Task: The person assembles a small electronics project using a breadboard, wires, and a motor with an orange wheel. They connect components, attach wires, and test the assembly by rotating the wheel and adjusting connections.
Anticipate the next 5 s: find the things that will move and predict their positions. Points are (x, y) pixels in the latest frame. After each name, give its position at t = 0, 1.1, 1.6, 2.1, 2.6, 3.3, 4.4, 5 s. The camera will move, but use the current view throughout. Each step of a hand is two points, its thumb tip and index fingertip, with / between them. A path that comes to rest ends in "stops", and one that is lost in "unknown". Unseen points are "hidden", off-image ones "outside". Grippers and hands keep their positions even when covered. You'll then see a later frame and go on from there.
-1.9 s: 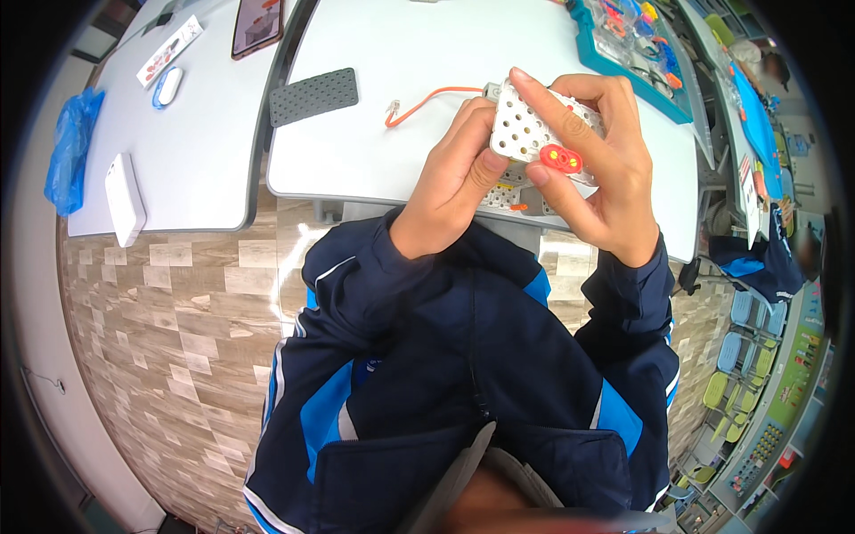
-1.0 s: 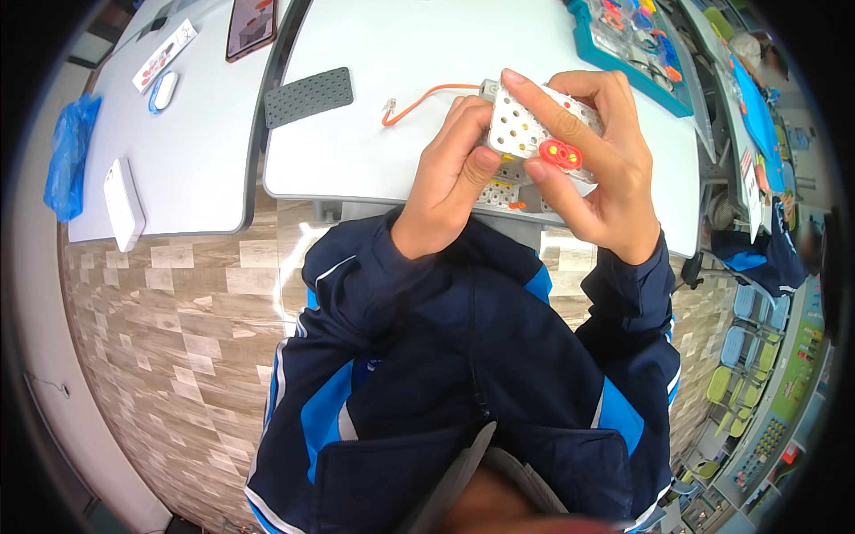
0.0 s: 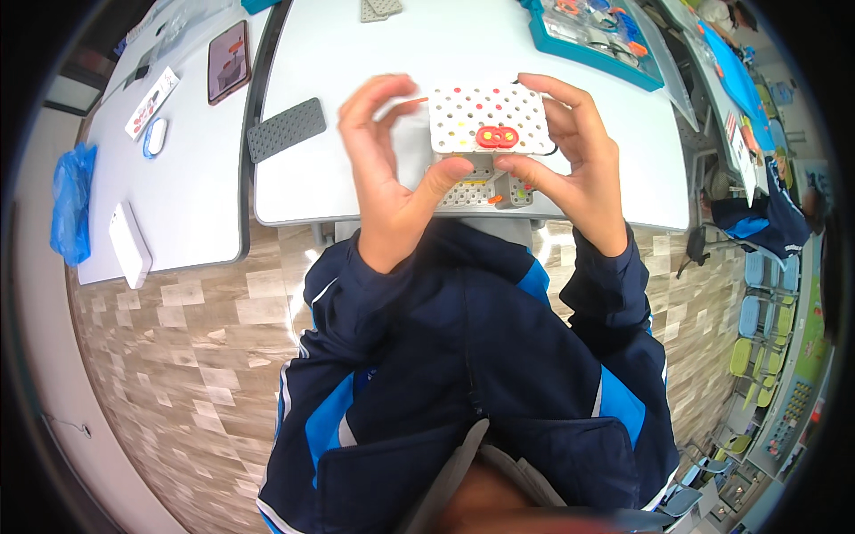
white perforated plate assembly with red connector: (489, 128) (420, 140) (390, 139) (386, 141) (402, 138) (478, 110) (450, 113) (433, 116)
gray motor with black cable: hidden hidden (542, 134) (542, 134) (542, 134) hidden (516, 133) (567, 140)
thin gray axle rod: hidden hidden (517, 98) (517, 98) (517, 98) hidden (502, 98) (569, 127)
left hand: (480, 164)/(411, 71) (364, 77)/(384, 48) (299, 85)/(336, 52) (291, 86)/(330, 53) (342, 87)/(353, 50) (494, 133)/(498, 54) (423, 130)/(408, 102) (396, 107)/(399, 81)
right hand: (494, 161)/(521, 79) (396, 100)/(413, 76) (368, 95)/(370, 71) (355, 98)/(360, 67) (380, 103)/(384, 73) (499, 133)/(524, 84) (501, 146)/(545, 119) (545, 159)/(587, 118)

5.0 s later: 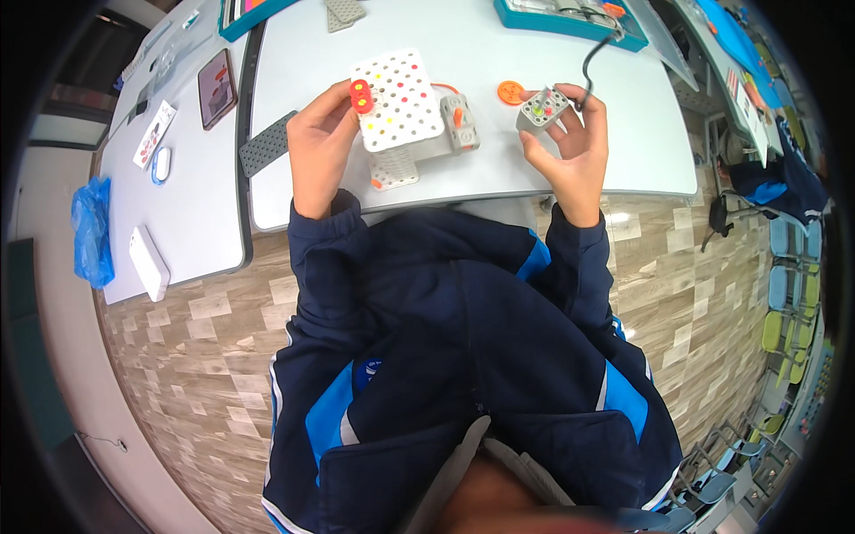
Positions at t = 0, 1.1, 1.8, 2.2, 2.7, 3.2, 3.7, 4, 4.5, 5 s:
white perforated plate assembly with red connector: (401, 109) (400, 111) (399, 116) (383, 128) (375, 145) (357, 150) (380, 157) (397, 161) (416, 162) (419, 163)
gray motor with black cable: (541, 111) (520, 84) (489, 170) (489, 147) (484, 144) (480, 115) (475, 106) (452, 92) (465, 98) (482, 108)
thin gray axle rod: (545, 99) (577, 75) (499, 111) (459, 133) (443, 120) (425, 106) (405, 92) (398, 84) (417, 89) (434, 93)
left hand: (364, 108)/(363, 83) (441, 162)/(378, 45) (448, 170)/(372, 54) (439, 183)/(343, 59) (455, 221)/(320, 70) (438, 241)/(302, 72) (261, 123)/(351, 60) (289, 100)/(366, 78) (320, 91)/(408, 80) (314, 92)/(402, 82)
right hand: (520, 134)/(557, 85) (493, 110)/(517, 52) (477, 178)/(484, 132) (482, 170)/(483, 126) (485, 163)/(476, 116) (493, 134)/(474, 92) (446, 106)/(433, 72) (426, 78)/(415, 72) (439, 82)/(432, 88) (471, 103)/(454, 89)

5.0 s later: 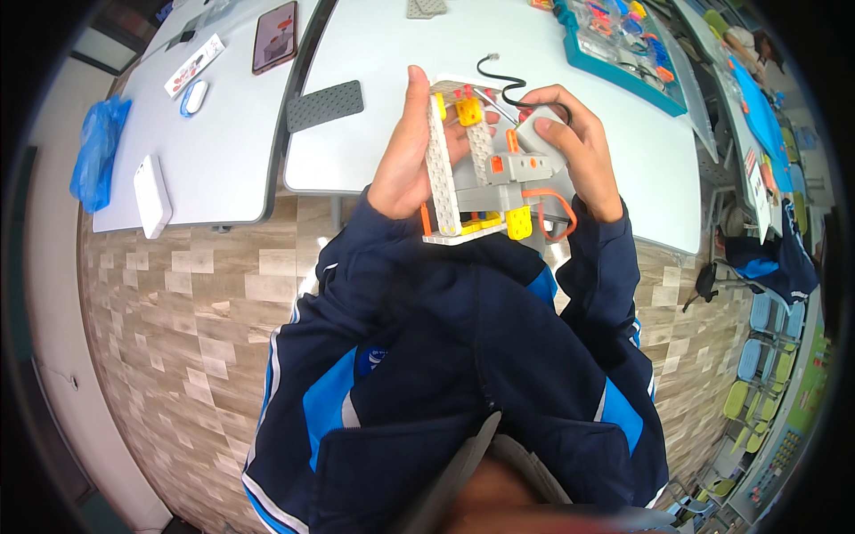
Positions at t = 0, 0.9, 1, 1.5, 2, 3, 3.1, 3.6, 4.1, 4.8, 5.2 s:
white perforated plate assembly with red connector: (474, 166) (485, 99) (483, 93) (480, 104) (480, 104) (480, 104) (480, 104) (471, 91) (455, 107) (445, 115) (443, 116)
gray motor with black cable: (542, 132) (559, 123) (565, 127) (547, 225) (554, 220) (577, 169) (593, 118) (530, 93) (506, 111) (490, 131) (490, 136)
thin gray axle rod: (497, 105) (572, 106) (584, 108) (582, 189) (573, 224) hidden hidden hidden hidden hidden hidden
left hand: (399, 67)/(476, 85) (521, 154)/(478, 53) (523, 150)/(472, 46) (556, 255)/(549, 188) (545, 232)/(555, 195) (551, 209)/(549, 139) (526, 172)/(482, 71) (503, 154)/(473, 44) (479, 162)/(458, 49) (400, 118)/(405, 104) (432, 136)/(428, 101)
right hand: (537, 125)/(523, 107) (562, 128)/(561, 109) (570, 129)/(570, 110) (559, 232)/(562, 200) (585, 239)/(599, 213) (555, 195)/(570, 153) (571, 144)/(585, 118) (518, 119)/(555, 112) (498, 144)/(517, 126) (470, 160)/(488, 128) (478, 163)/(479, 118)

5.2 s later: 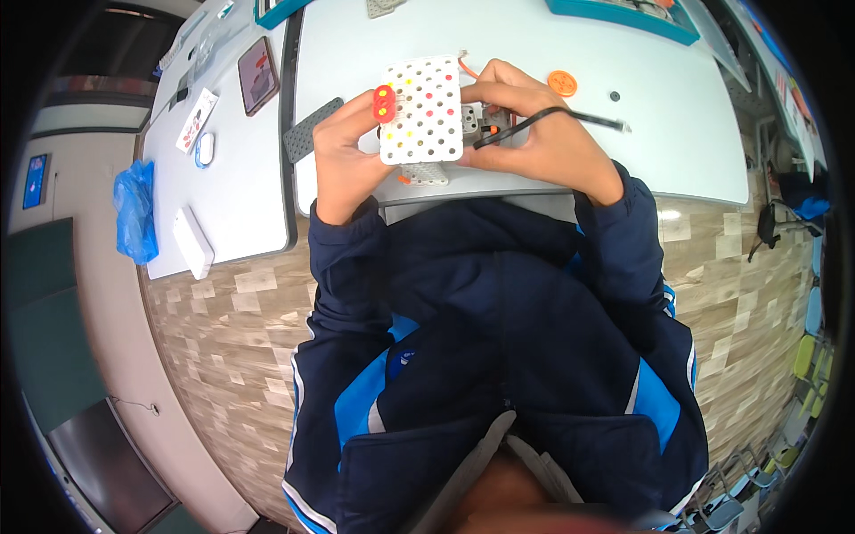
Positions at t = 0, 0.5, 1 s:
white perforated plate assembly with red connector: (422, 112) (386, 118) (418, 113)
gray motor with black cable: (472, 120) (436, 127) hidden
left hand: (417, 135)/(402, 101) (392, 141)/(376, 92) (437, 191)/(390, 55)
right hand: (467, 153)/(454, 105) (562, 22)/(520, 17) (467, 103)/(467, 107)

